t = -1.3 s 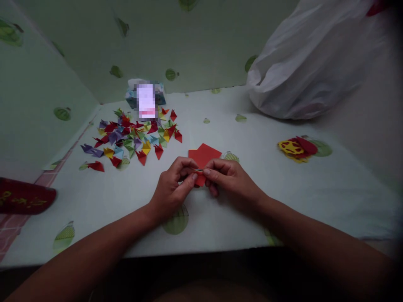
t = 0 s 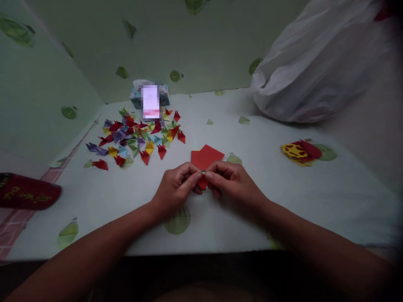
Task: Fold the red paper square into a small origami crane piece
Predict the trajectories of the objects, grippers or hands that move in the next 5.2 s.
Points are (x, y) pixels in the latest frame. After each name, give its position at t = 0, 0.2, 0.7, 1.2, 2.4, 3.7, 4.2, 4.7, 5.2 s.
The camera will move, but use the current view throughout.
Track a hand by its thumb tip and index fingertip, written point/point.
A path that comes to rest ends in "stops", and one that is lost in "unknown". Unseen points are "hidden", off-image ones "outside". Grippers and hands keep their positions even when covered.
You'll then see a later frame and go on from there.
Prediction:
folded red origami paper: (202, 181) (204, 179) (204, 177) (204, 176) (208, 173) (202, 170) stops
left hand: (203, 175)/(201, 181) (203, 178)/(202, 179) (202, 176)/(202, 176) (201, 177)/(203, 178) (206, 178)/(206, 178) (202, 173)/(195, 175) (199, 171)/(192, 173) (202, 170)/(193, 167) (201, 168)/(197, 166)

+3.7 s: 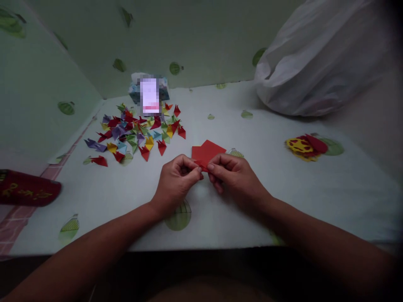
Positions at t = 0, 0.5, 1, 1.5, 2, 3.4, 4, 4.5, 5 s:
left hand: (203, 169)/(196, 171) (200, 166)/(193, 168) (203, 166)/(194, 162) (202, 164)/(198, 161) (204, 166)/(200, 162) (192, 166)/(195, 170) (200, 162)/(202, 161) (200, 163)/(200, 169) (199, 164)/(196, 162)

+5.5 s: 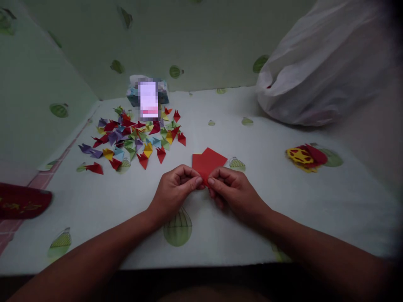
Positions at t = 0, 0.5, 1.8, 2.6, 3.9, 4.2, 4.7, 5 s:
left hand: (204, 180)/(200, 180) (205, 182)/(200, 182) (201, 178)/(198, 177) (197, 171)/(195, 172) (206, 179)/(199, 178) (207, 182)/(202, 179) (205, 183)/(202, 180) (204, 181)/(201, 179)
right hand: (205, 179)/(212, 189) (206, 177)/(210, 187) (208, 174)/(212, 185) (207, 175)/(212, 185) (209, 174)/(211, 182) stops

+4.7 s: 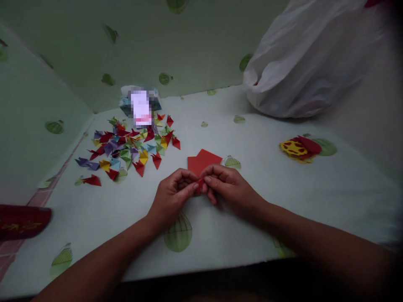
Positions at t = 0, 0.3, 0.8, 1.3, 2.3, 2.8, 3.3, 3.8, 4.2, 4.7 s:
folded red origami paper: (200, 184) (200, 184) (200, 183) (200, 183) (200, 181) (200, 183) (198, 183) (199, 180) (200, 183) (196, 191)
left hand: (201, 185)/(198, 182) (199, 183)/(197, 181) (200, 185)/(197, 182) (200, 187)/(199, 184) (200, 182)/(196, 184) (203, 185)/(196, 188) (202, 188)/(197, 194) (199, 183)/(197, 186) (199, 185)/(198, 192) (197, 181)/(197, 193)
right hand: (203, 178)/(204, 182) (202, 178)/(205, 182) (202, 179)/(204, 184) (203, 181)/(206, 185) (205, 176)/(208, 174) (201, 182)/(206, 184) (199, 182)/(204, 183) (201, 181)/(208, 184) (198, 185)/(208, 189) (199, 184)/(212, 191)

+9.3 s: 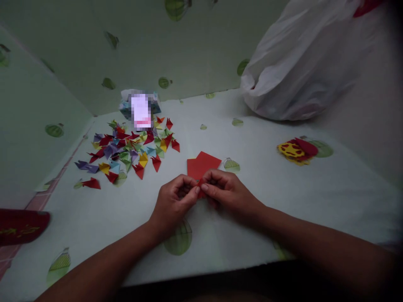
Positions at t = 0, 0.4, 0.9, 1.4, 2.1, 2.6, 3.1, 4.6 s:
folded red origami paper: (200, 185) (198, 183) (198, 183) (198, 188) (197, 189) (200, 192) (200, 199) (199, 184)
left hand: (200, 188)/(197, 190) (200, 186)/(195, 184) (199, 186)/(195, 184) (199, 184)/(194, 186) (200, 182)/(197, 185) (203, 189)/(202, 192) (204, 195)/(202, 198) (199, 186)/(196, 191)

